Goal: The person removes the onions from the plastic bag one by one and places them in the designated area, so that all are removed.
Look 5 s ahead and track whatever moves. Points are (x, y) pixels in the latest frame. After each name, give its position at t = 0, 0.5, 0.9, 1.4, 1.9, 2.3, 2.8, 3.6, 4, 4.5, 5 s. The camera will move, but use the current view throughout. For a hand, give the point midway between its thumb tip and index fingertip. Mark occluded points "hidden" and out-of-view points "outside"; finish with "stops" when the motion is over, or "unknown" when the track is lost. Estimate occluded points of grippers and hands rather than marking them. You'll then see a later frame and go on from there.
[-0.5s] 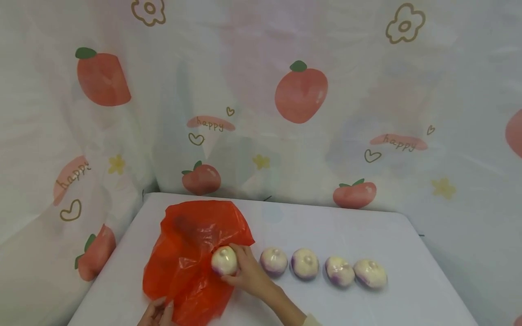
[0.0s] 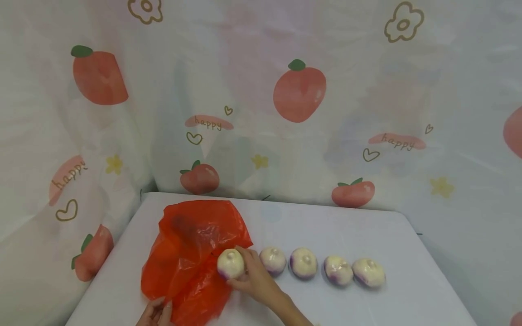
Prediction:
white and purple onion: (231, 264) (240, 278) (248, 287) (262, 291) (269, 293) (269, 295) (271, 298) stops
right hand: (240, 263) (250, 277) (257, 287) (272, 289) (279, 292) (282, 292) (280, 282) (236, 268) (222, 270) (211, 273) (201, 275)

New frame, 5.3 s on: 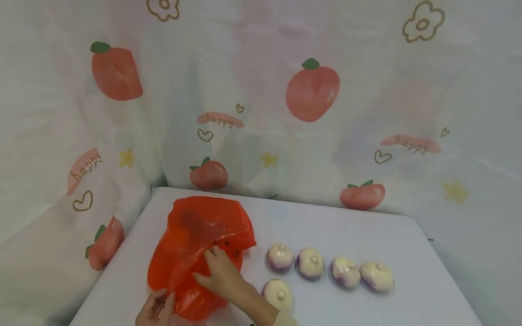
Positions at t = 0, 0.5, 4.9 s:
right hand: (205, 263) (197, 255) (199, 264)

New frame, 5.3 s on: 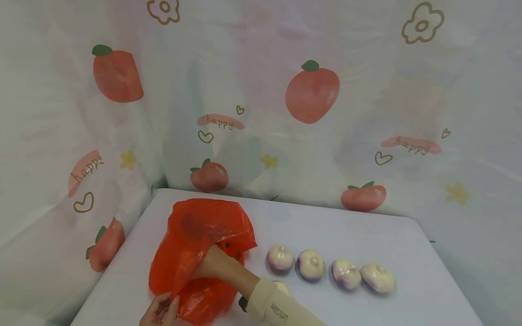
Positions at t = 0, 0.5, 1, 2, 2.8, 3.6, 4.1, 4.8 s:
white and purple onion: hidden hidden (208, 262) (217, 263) (224, 264) (233, 262) (239, 262) (266, 259)
right hand: (187, 265) (204, 264) (213, 268) (224, 261) (233, 263) (241, 260) (248, 258) (275, 255)

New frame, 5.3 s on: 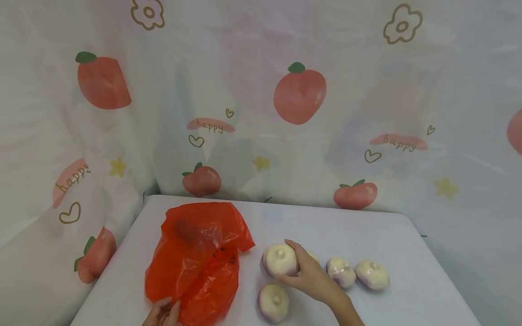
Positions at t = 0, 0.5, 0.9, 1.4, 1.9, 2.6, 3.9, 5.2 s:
white and purple onion: (281, 261) (298, 256) (304, 264) (305, 273) (309, 285) (306, 294) (305, 300) (306, 303)
right hand: (290, 257) (306, 254) (313, 260) (315, 270) (318, 283) (315, 291) (304, 298) (293, 265)

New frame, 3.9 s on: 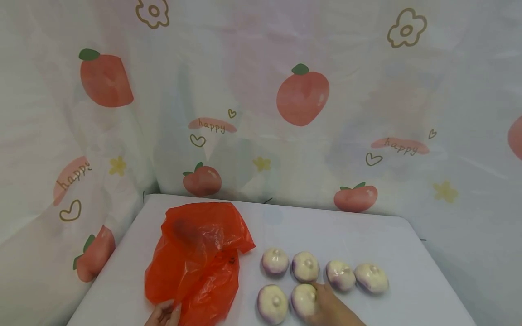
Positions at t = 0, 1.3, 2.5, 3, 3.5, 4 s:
right hand: (304, 299) (294, 266) (243, 272) (231, 269) (224, 266) (222, 262)

